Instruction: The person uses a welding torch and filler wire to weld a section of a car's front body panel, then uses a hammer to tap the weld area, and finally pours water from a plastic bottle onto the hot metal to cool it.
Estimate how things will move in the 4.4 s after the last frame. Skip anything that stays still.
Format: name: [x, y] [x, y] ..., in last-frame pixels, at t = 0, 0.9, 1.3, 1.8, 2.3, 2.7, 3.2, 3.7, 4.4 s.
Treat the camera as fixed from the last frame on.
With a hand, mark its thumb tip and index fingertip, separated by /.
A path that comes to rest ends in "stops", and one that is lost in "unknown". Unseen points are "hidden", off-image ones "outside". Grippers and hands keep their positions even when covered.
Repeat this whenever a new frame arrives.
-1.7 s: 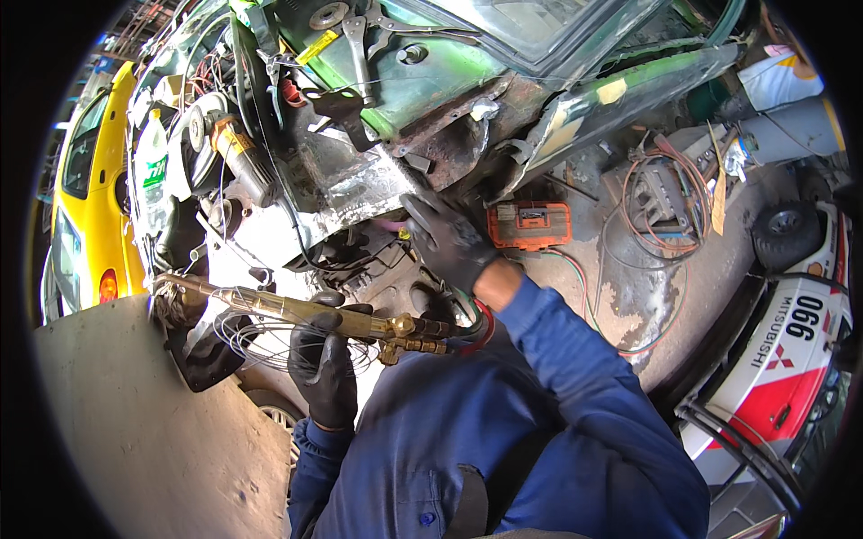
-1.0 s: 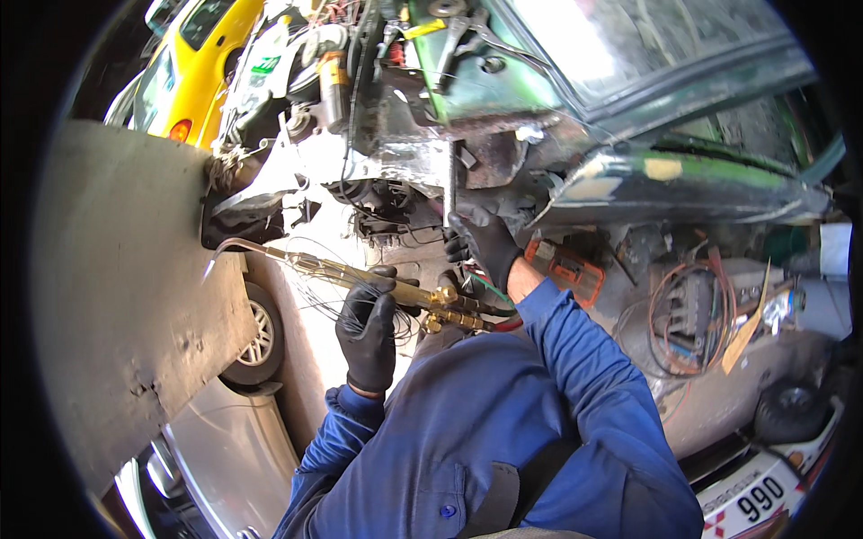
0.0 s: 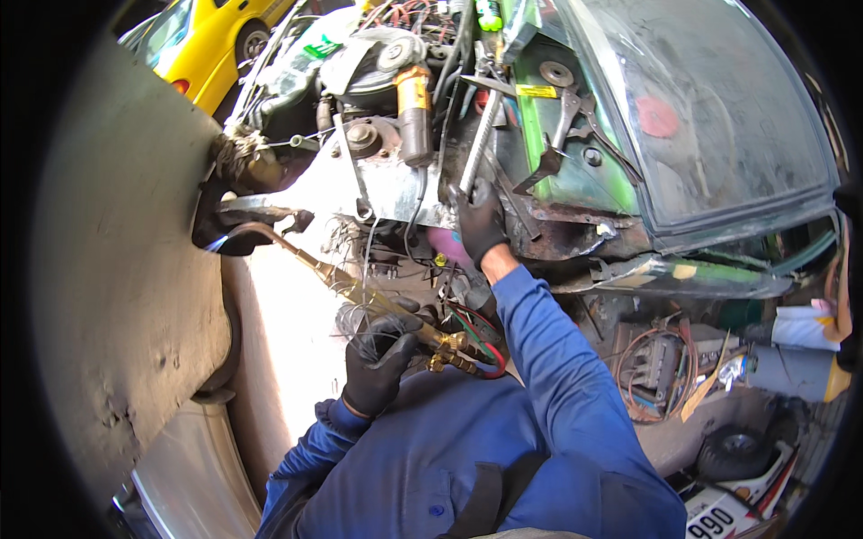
brass welding torch: [378, 305] [412, 318] [436, 326] [505, 343] [597, 371] [621, 375] [629, 367] stops
coil of filler wire: [371, 326] [380, 326] [404, 335] [485, 339] [545, 343] [539, 317] [533, 315] [541, 312] [538, 310]
hammer with metal handle: [480, 135] [497, 131] stops
left hand: [410, 340]/[412, 323] [422, 343]/[427, 327] [444, 347]/[450, 331] [509, 366]/[516, 352] [562, 391]/[560, 384] [541, 341]/[540, 318] [535, 339]/[534, 319] [549, 346]/[550, 306] [542, 331]/[543, 315]
right hand: [451, 192]/[461, 185] [452, 212]/[480, 176] [478, 241]/[497, 209] [562, 388]/[547, 368] [625, 432]/[614, 408] [639, 424]/[629, 410] [644, 419]/[639, 407] stops

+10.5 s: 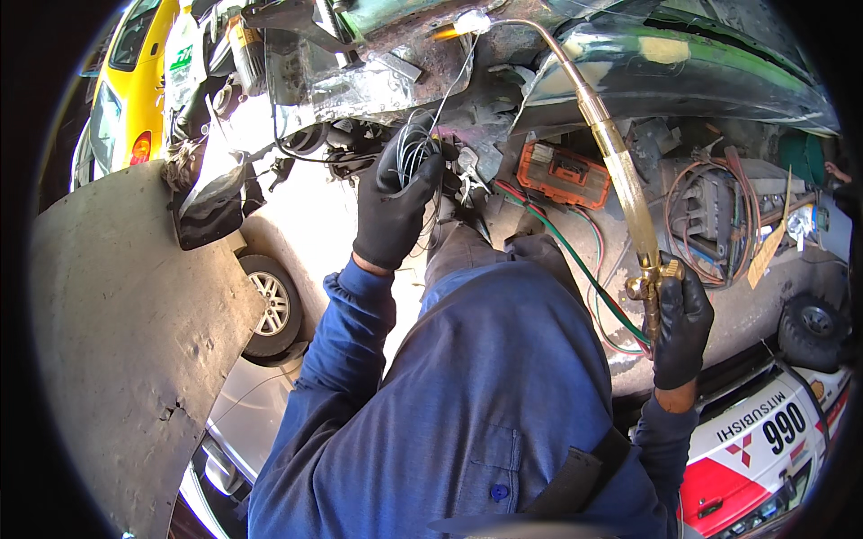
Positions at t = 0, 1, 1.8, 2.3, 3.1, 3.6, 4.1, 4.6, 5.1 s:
brass welding torch: [631, 193] [628, 190] [626, 187] [626, 188] [625, 188] [625, 187] [624, 188] [621, 188] [594, 215]
coil of filler wire: [417, 151] [419, 149] [417, 148] [416, 148] [414, 147] [412, 148] [411, 150] [408, 149] [401, 180]

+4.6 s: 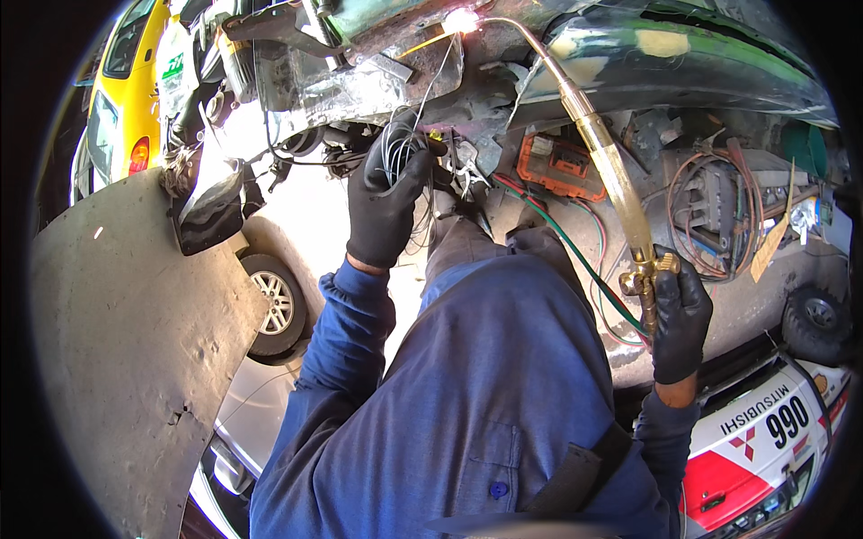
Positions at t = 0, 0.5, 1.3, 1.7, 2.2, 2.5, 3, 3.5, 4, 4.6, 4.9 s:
brass welding torch: [619, 186] [592, 214] [625, 199] [608, 205] [349, 223] [274, 225] [261, 219] [283, 220] [295, 220] stops
coil of filler wire: [401, 152] [393, 185] [431, 185] [440, 205] [305, 250] [256, 252] [236, 242] [247, 242] [259, 244] stops
flat steel bar: [391, 66] [391, 66] [391, 66] [391, 66] [391, 66] [391, 66] [406, 73] [495, 102] [529, 79] [524, 83] [516, 85]
left hand: [419, 155]/[413, 119] [418, 172]/[415, 135] [462, 181]/[468, 157] [473, 204]/[483, 178] [328, 239]/[338, 209] [263, 236]/[270, 213] [241, 227]/[248, 206] [252, 227]/[258, 204] [264, 229]/[269, 202] stops
right hand: [662, 272]/[653, 255] [644, 297]/[638, 273] [656, 288]/[660, 261] [643, 299]/[647, 270] [448, 241]/[452, 217] [401, 93]/[409, 62] [396, 97]/[419, 80] [502, 170]/[521, 134] [531, 142]/[546, 102] [527, 140]/[540, 98] [531, 149]/[539, 96]

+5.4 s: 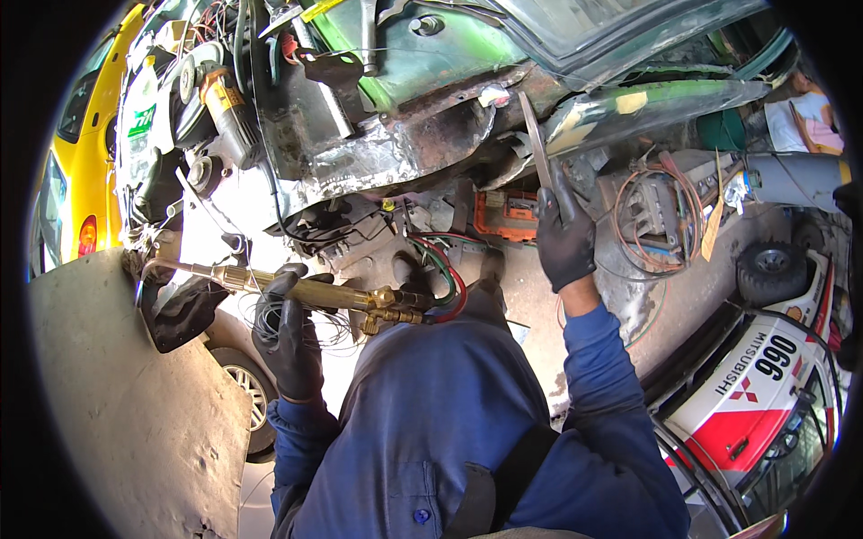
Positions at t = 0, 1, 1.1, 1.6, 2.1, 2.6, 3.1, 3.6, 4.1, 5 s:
brass welding torch: [320, 294] [348, 290] [349, 291] [361, 294] [361, 297] [346, 307] [356, 301] stops
coil of filler wire: [280, 321] [306, 321] [307, 323] [319, 326] [318, 329] [305, 342] [314, 337] [310, 334] stops
flat steel bar: [537, 146] [548, 130] [558, 135] [509, 166] [550, 127] [563, 142] [538, 165] [537, 150] [558, 153] [556, 141]
left hand: [287, 305]/[291, 278] [314, 301]/[312, 273] [315, 304]/[314, 276] [323, 306]/[322, 278] [324, 314]/[323, 282] [310, 321]/[311, 291] [321, 315]/[318, 283] [314, 315]/[319, 288] [317, 313]/[322, 285] [321, 307]/[322, 278]
right hand: [548, 197]/[552, 166] [574, 168]/[567, 148] [581, 171]/[577, 154] [560, 200]/[549, 173] [570, 169]/[567, 143] [586, 191]/[579, 165] [570, 192]/[566, 164] [561, 195]/[562, 165] [589, 198]/[585, 162] [585, 193]/[584, 161]

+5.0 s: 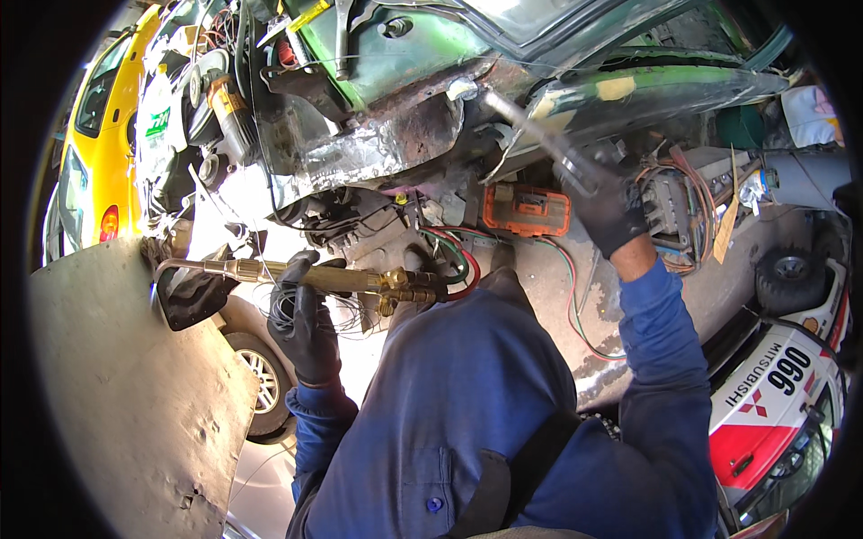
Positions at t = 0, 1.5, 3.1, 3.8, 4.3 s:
brass welding torch: [336, 279] [346, 272] [327, 302] [266, 268] [269, 259]
coil of filler wire: [295, 309] [304, 304] [295, 340] [241, 291] [234, 282]
flat steel bar: [533, 131] [537, 115] [441, 199] [312, 95] [315, 86]
left hand: [302, 288]/[306, 262] [312, 283]/[311, 254] [300, 318]/[306, 293] [254, 280]/[259, 258] [248, 266]/[253, 246]
right hand: [567, 183]/[566, 150] [575, 149]/[567, 131] [481, 234]/[476, 194] [315, 177]/[323, 125] [335, 197]/[338, 156]

